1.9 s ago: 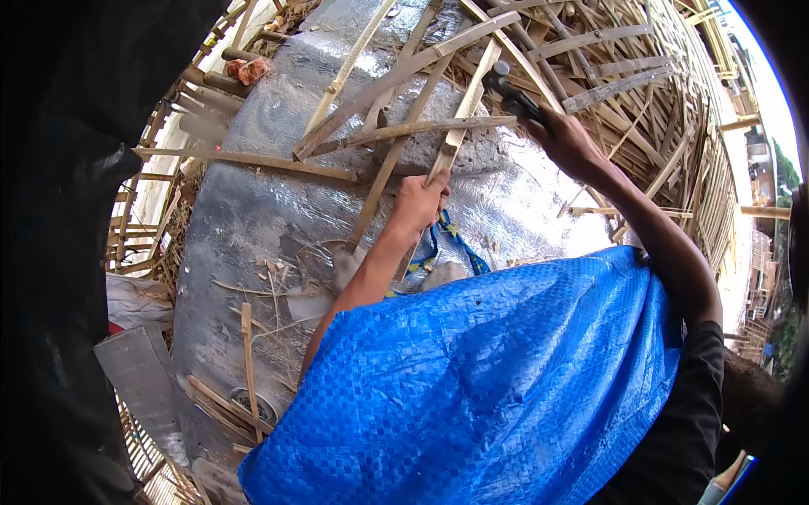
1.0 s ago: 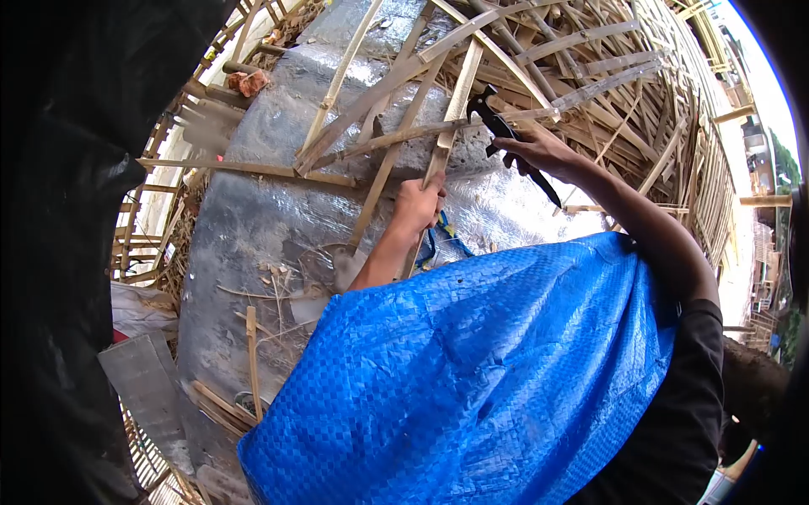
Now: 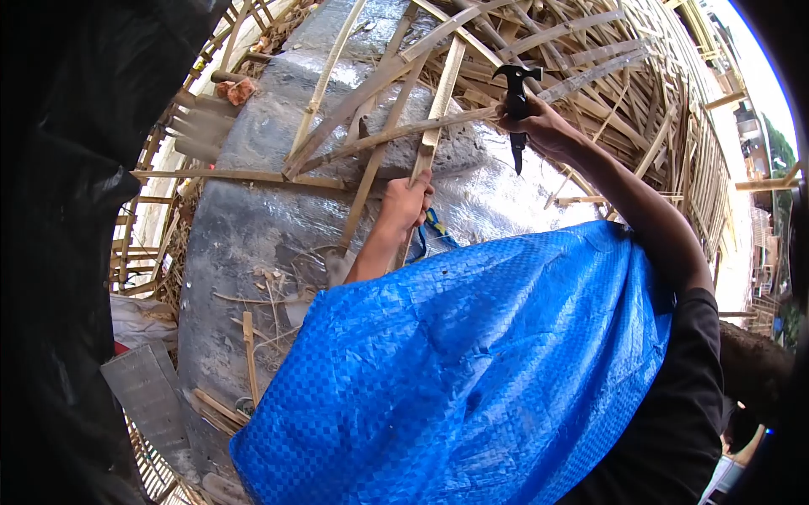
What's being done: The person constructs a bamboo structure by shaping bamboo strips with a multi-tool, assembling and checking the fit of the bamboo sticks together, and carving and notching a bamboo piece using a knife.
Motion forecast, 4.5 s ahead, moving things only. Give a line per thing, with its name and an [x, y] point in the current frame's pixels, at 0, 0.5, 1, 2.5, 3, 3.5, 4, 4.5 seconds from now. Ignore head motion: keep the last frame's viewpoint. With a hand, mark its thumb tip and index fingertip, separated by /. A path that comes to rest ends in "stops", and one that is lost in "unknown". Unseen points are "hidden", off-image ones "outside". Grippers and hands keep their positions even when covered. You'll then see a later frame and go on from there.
black hammer multi-tool: [517, 111] [517, 106] [509, 94] [514, 110] [518, 136] [494, 131] [486, 134] [483, 123]
left hand: [429, 168]/[429, 194] [429, 169]/[429, 196] [428, 169]/[429, 195] [429, 170]/[430, 194] [428, 167]/[429, 191] [428, 169]/[429, 194] [429, 170]/[429, 193] [449, 200]/[412, 187]
right hand: [499, 127]/[496, 106] [517, 76]/[507, 68] [539, 56]/[529, 61] [546, 74]/[551, 85] [512, 131]/[529, 121] [470, 111]/[487, 108] [467, 116]/[484, 113] [484, 135]/[487, 112]

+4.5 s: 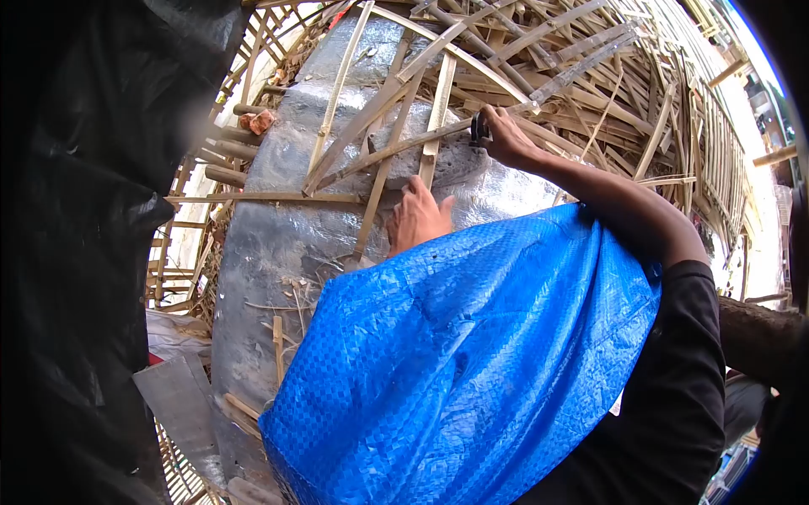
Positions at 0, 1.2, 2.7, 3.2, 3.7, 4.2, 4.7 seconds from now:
black hammer multi-tool: [479, 129] [463, 150] [458, 123] [457, 122] [456, 140] [465, 155] [468, 155]
left hand: [449, 200]/[416, 193] [457, 180]/[425, 134] [455, 178]/[422, 136] [454, 176]/[419, 134] [425, 238]/[396, 207] [411, 220]/[421, 247] [416, 218]/[417, 256]
right hand: [481, 139]/[481, 117] [460, 107]/[470, 129] [454, 135]/[480, 147] [456, 137]/[479, 142] [464, 155]/[486, 158] [476, 167]/[497, 168] [480, 168]/[501, 168]

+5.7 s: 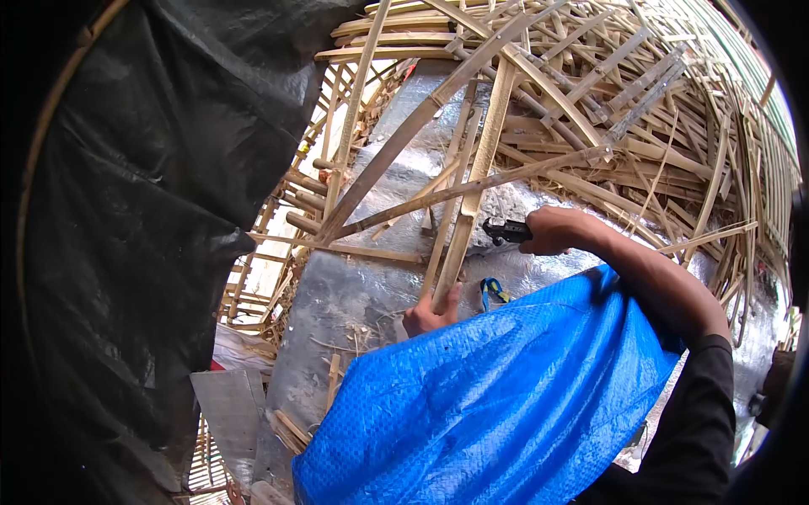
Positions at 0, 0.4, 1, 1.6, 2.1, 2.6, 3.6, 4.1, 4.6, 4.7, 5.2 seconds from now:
black hammer multi-tool: [511, 231] [510, 232] [512, 234] [515, 233] [516, 239] [514, 239] [519, 241] [516, 244] [521, 200] [521, 177] [487, 126]
nailed bamboo frame: [440, 158] [413, 144] [430, 159] [392, 161] [259, 174] [215, 228] [310, 177] [383, 142] [461, 202] stops
left hand: [460, 285]/[445, 299] [441, 286]/[425, 295] [437, 285]/[419, 305] [426, 282]/[425, 301] [340, 292]/[350, 321] [304, 310]/[320, 334] [346, 286]/[355, 309] [407, 282]/[403, 306] [472, 303]/[459, 320] [474, 299]/[466, 321] [480, 300]/[475, 327]
right hand: [527, 247]/[550, 248] [524, 251]/[551, 250] [529, 251]/[553, 251] [525, 252]/[549, 250] [530, 260]/[552, 256] [532, 259]/[555, 257] [534, 262]/[552, 257] [538, 257]/[534, 246] [521, 221]/[548, 216] [517, 193]/[552, 201] [493, 143]/[523, 168]

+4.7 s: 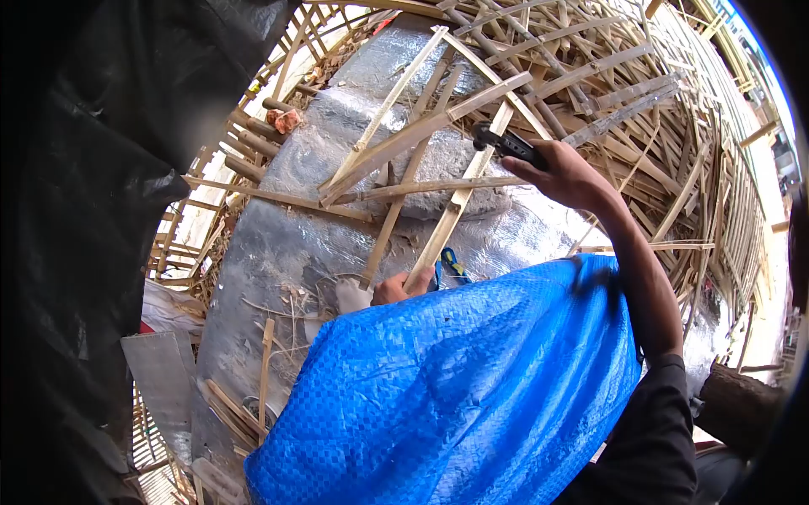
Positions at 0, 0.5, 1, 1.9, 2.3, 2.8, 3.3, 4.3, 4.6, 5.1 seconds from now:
black hammer multi-tool: [512, 146] [498, 83] [494, 133] [502, 172] [500, 165] [519, 118] [487, 174] [484, 183] [513, 152] [546, 146]
nailed bamboo frame: [432, 162] [429, 161] [431, 164] [436, 155] [441, 156] [431, 161] [429, 166] [432, 161] [438, 147] [447, 139]
left hand: [431, 270]/[417, 291] [435, 270]/[426, 299] [439, 269]/[430, 298] [442, 267]/[430, 294] [441, 276]/[430, 301] [433, 294]/[424, 317] [427, 303]/[417, 325] [408, 304]/[399, 322] [406, 297]/[397, 314] [406, 286]/[397, 301]
right hand: [506, 162]/[538, 178] [504, 102]/[523, 137] [492, 145]/[522, 184] [498, 177]/[535, 210] [494, 174]/[511, 202] [531, 125]/[524, 161] [495, 181]/[520, 216] [492, 172]/[517, 216] [525, 145]/[524, 189] [556, 139]/[535, 166]

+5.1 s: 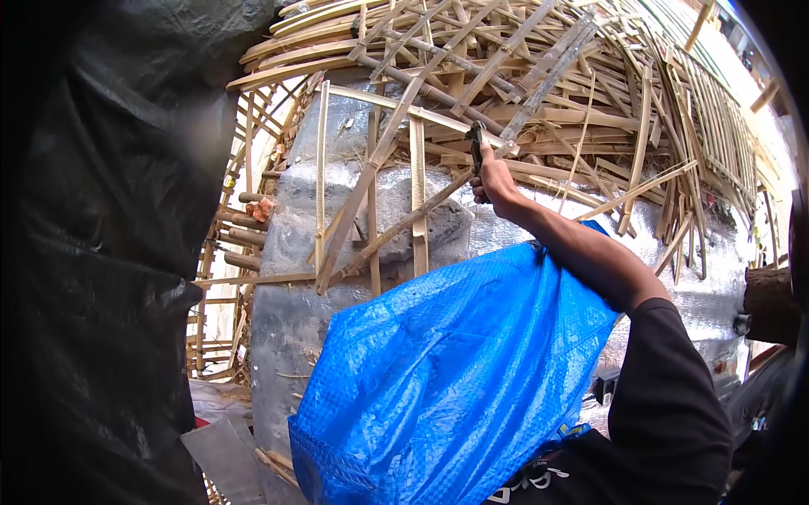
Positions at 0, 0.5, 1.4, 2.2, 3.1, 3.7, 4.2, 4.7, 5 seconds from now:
black hammer multi-tool: [477, 151] [541, 105] [489, 207] hidden [489, 222] stops
nailed bamboo frame: [389, 183] [386, 183] [174, 200] [109, 182] [213, 133] [277, 142] [292, 138] [317, 129] [318, 131]
long brown bamboo strip: [373, 221] [373, 221] [373, 221] [351, 228] [517, 52] [486, 95] [498, 95] [501, 87] [495, 87]
left hand: [400, 321]/[397, 337] [396, 310]/[393, 325] [267, 337]/[270, 356] [190, 299]/[228, 303] [228, 307]/[253, 312] [243, 304]/[267, 308] [249, 295]/[272, 300] [255, 290]/[278, 297] [255, 292]/[278, 299]
right hand: [485, 140]/[476, 173] [554, 101]/[527, 118] [476, 221]/[501, 205] [371, 230]/[365, 225] [514, 14]/[479, 37] [460, 53]/[459, 55] [474, 49]/[486, 64] [469, 41]/[484, 52] [476, 49]/[482, 51]

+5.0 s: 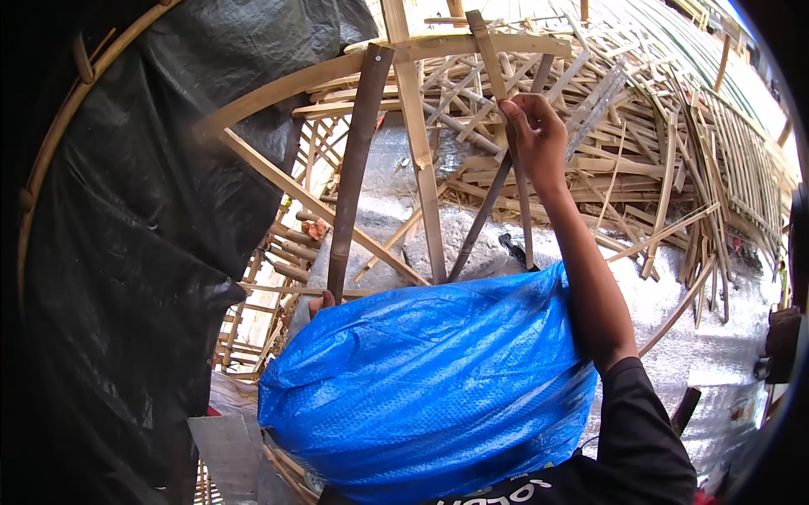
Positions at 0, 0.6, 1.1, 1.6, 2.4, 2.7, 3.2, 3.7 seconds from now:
nailed bamboo frame: [379, 164] [348, 156] [212, 237] [190, 349] [220, 329] [220, 320] [212, 304] [195, 322]
long brown bamboo strip: [513, 136] [560, 149] [532, 193] hidden hidden hidden hidden hidden
straight tan bamboo strip: [303, 290] [303, 290] [303, 290] [303, 290] [322, 275] [340, 293] [357, 299] [357, 299]
thin pale bamboo strip: [402, 232] [402, 232] [402, 232] [402, 232] [402, 232] [402, 232] [408, 221] [380, 292]
left hand: [304, 293]/[323, 304] [295, 293]/[313, 303] [243, 342]/[271, 351] [209, 405]/[236, 404] [224, 392]/[251, 396] [226, 389]/[250, 394] [227, 382]/[253, 389] [210, 395]/[240, 397]
right hand: [506, 105]/[512, 107] [590, 100]/[573, 95] [579, 125]/[571, 132] [390, 255]/[384, 247] [386, 292]/[387, 285] [399, 327]/[401, 326] [381, 257]/[380, 249] [362, 332]/[357, 328]

